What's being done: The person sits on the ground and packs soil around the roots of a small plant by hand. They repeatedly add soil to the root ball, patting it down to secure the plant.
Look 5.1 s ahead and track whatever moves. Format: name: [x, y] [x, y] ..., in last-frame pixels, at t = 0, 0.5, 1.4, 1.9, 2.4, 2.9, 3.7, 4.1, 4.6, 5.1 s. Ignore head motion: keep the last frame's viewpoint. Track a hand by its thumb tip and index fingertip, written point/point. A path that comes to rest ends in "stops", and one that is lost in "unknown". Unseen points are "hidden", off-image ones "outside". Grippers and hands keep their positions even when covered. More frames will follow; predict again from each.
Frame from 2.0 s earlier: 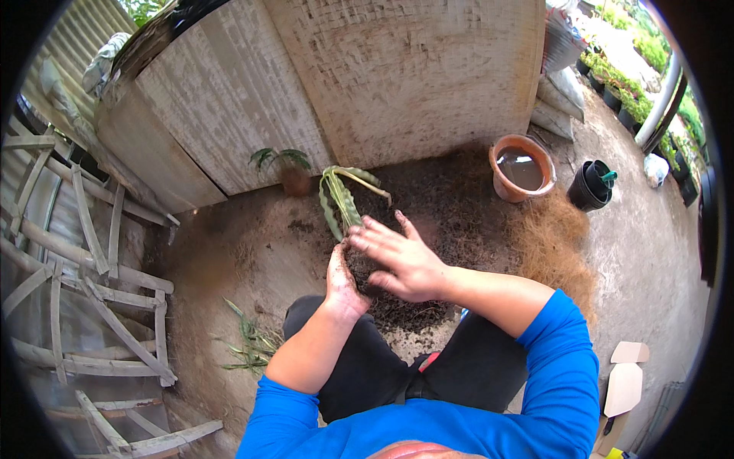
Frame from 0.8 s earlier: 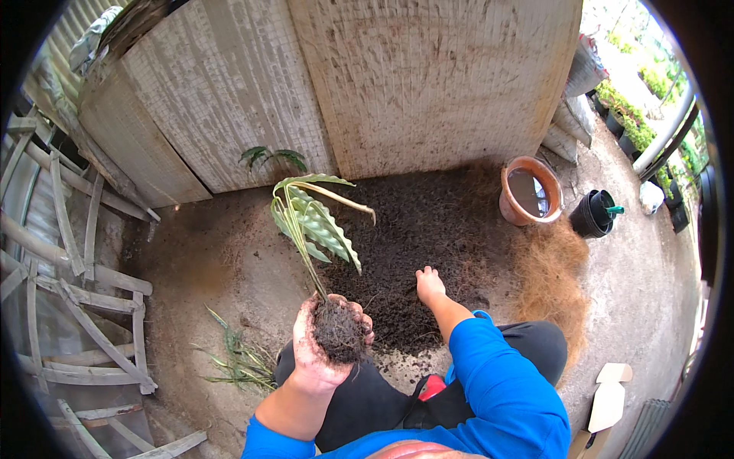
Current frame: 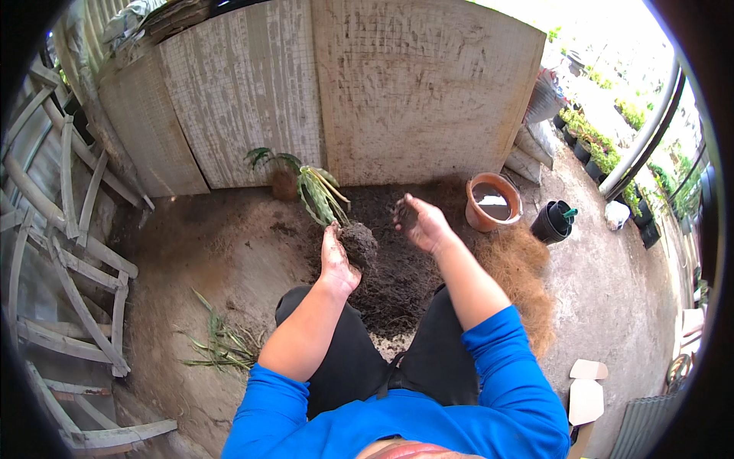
leafy plant with soil root ball: [354, 239] [379, 231] [387, 234] [388, 234] [393, 232] [375, 236] [381, 235] [375, 232] [378, 232] [397, 237]
left hand: [334, 223]/[357, 223] [361, 224]/[380, 220] [363, 219]/[382, 217] [368, 222]/[390, 221] [379, 221]/[391, 219] [370, 225]/[383, 226] [349, 220]/[377, 220] [354, 224]/[376, 217] [351, 210]/[376, 207] [385, 217]/[400, 216]
right hand: [408, 195]/[401, 203] [393, 220]/[393, 219] [406, 223]/[397, 204] [394, 234]/[387, 222] [403, 230]/[399, 218] [390, 234]/[386, 216] [401, 224]/[400, 200] [386, 244]/[382, 220] [407, 212]/[399, 197] [415, 221]/[408, 208]

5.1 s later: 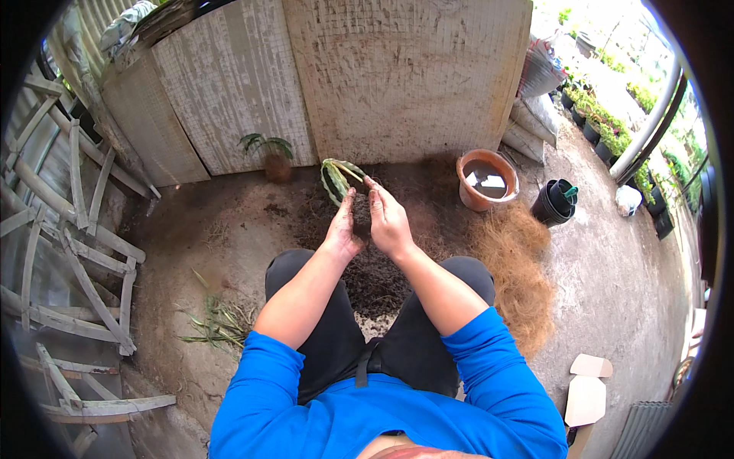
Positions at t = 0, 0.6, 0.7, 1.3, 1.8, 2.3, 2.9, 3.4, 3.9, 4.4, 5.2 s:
leafy plant with soil root ball: [360, 210] [351, 201] [349, 205] [370, 200] [392, 201] [403, 198] [403, 203] [402, 209] [423, 224] [424, 223] [414, 215]
left hand: [349, 190]/[367, 190] [346, 192]/[357, 192] [343, 191]/[347, 195] [356, 203]/[370, 200] [386, 192]/[359, 171] [387, 203]/[377, 189] [397, 212]/[389, 203] [390, 224]/[389, 212] [410, 242]/[409, 226] [412, 236]/[410, 218] [401, 234]/[405, 207]
right hand: [373, 193]/[369, 180] [363, 197]/[356, 184] [379, 185]/[370, 172] [378, 190]/[365, 183] [401, 188]/[383, 187] [423, 179]/[401, 183] [421, 192]/[400, 190] [415, 199]/[400, 199] [421, 224]/[420, 210] [432, 213]/[421, 210] [420, 207]/[408, 209]

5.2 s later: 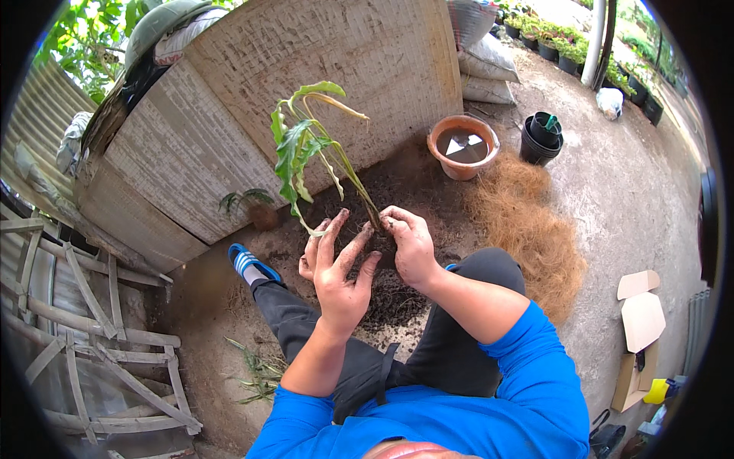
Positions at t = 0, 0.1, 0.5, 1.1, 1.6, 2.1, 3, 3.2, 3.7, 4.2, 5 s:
leafy plant with soil root ball: [382, 233] [381, 234] [379, 234] [390, 238] [384, 235] [390, 231] [376, 223] [362, 230] [324, 249] [306, 262] [261, 289]
left hand: [377, 256]/[368, 231] [375, 257]/[369, 233] [371, 255]/[359, 235] [382, 255]/[374, 240] [367, 253]/[362, 236] [379, 259]/[374, 240] [347, 247]/[344, 218] [331, 231]/[351, 217] [303, 232]/[326, 233] [282, 248]/[296, 247] [242, 286]/[254, 278]
right hand: [386, 222]/[375, 228] [385, 228]/[376, 230] [381, 227]/[375, 225] [402, 215]/[384, 222] [396, 210]/[379, 216] [404, 206]/[386, 212] [395, 196]/[377, 206] [377, 209]/[358, 211] [361, 219]/[344, 234] [374, 238]/[371, 258] [372, 253]/[373, 244]

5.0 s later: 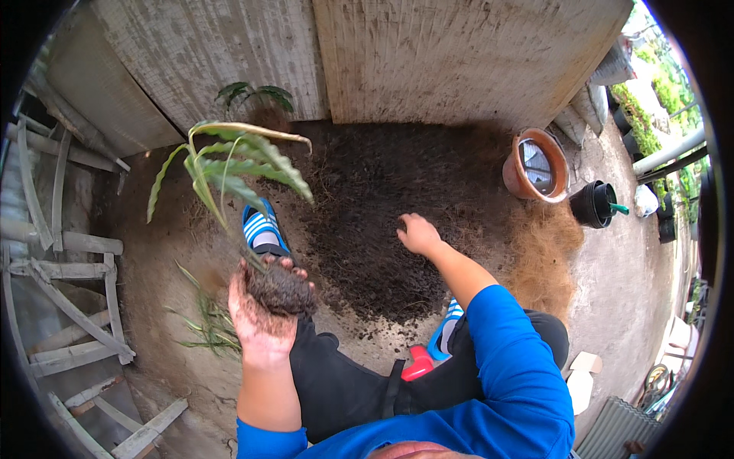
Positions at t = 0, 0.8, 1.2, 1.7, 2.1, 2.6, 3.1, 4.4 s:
leafy plant with soil root ball: [273, 283] [286, 284] [289, 287] [294, 285] [304, 267] [341, 244] [432, 282] [425, 260]
handful of dark soil: hidden hidden hidden hidden [409, 212] [450, 207] hidden hidden
left hand: [239, 266]/[265, 261] [251, 272]/[282, 259] [254, 275]/[282, 261] [258, 269]/[288, 258] [268, 248]/[295, 244] [299, 225]/[335, 225] [385, 266]/[415, 249] [382, 245]/[409, 242]
right hand: [400, 232]/[403, 220] [381, 212]/[386, 194] [377, 209]/[387, 190] [382, 224]/[381, 217] [409, 196]/[406, 204] [459, 177]/[446, 191] [468, 269]/[459, 247] [463, 266]/[437, 230]

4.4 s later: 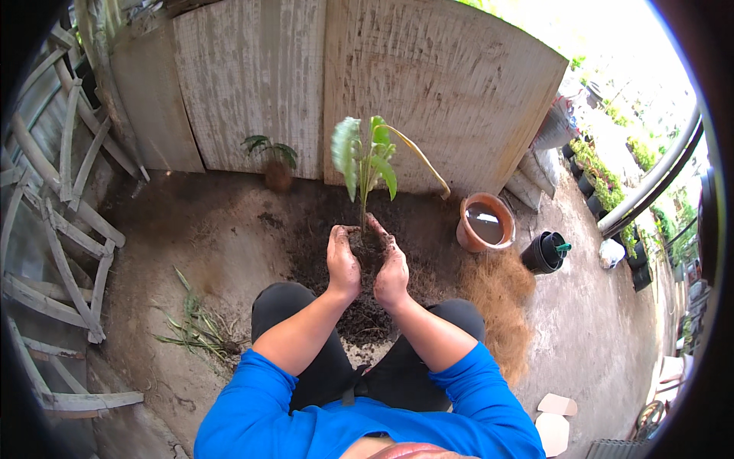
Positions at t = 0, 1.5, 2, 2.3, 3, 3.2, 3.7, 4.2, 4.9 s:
leafy plant with soil root ball: [365, 239] [347, 234] [345, 232] [343, 232] [341, 230] [341, 229] [345, 231] [341, 233] [348, 237]
left hand: [340, 230]/[356, 231] [334, 224]/[353, 215] [333, 225]/[351, 215] [332, 225]/[349, 217] [331, 219]/[347, 215] stops
right hand: [386, 237]/[372, 220] [357, 241]/[357, 214] [353, 246]/[352, 216] [351, 249]/[345, 224] [350, 247]/[349, 222] [351, 247]/[350, 221] [347, 252]/[350, 220] [345, 252]/[352, 214] [364, 244]/[366, 217]

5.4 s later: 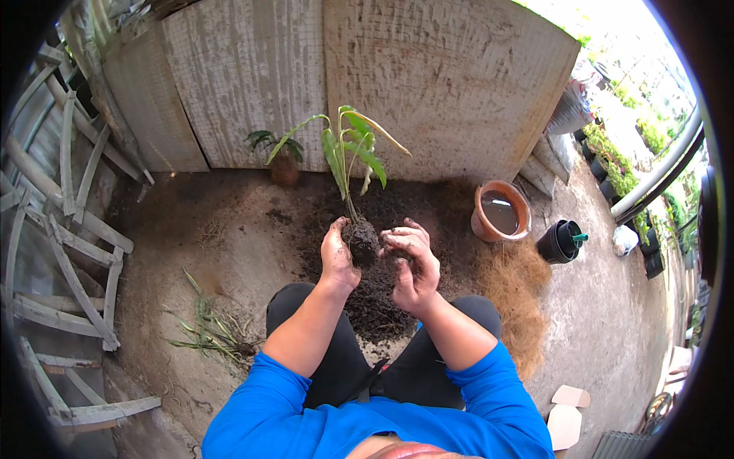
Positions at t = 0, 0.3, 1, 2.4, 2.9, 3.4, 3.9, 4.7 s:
leafy plant with soil root ball: [360, 238] [366, 239] [379, 249] [365, 240] [364, 244] [357, 261] [293, 271] [269, 270]
left hand: [343, 219]/[358, 219] [348, 220]/[363, 220] [366, 228]/[383, 229] [351, 221]/[369, 218] [346, 227]/[367, 220] [334, 239]/[358, 234] [262, 261]/[290, 256] [248, 259]/[267, 254]
right hand: [394, 259]/[390, 238] [400, 228]/[398, 219] [398, 221]/[394, 219] [375, 239]/[376, 216] [380, 250]/[380, 220] [376, 281]/[375, 241] [453, 222]/[439, 224] [421, 235]/[426, 234]

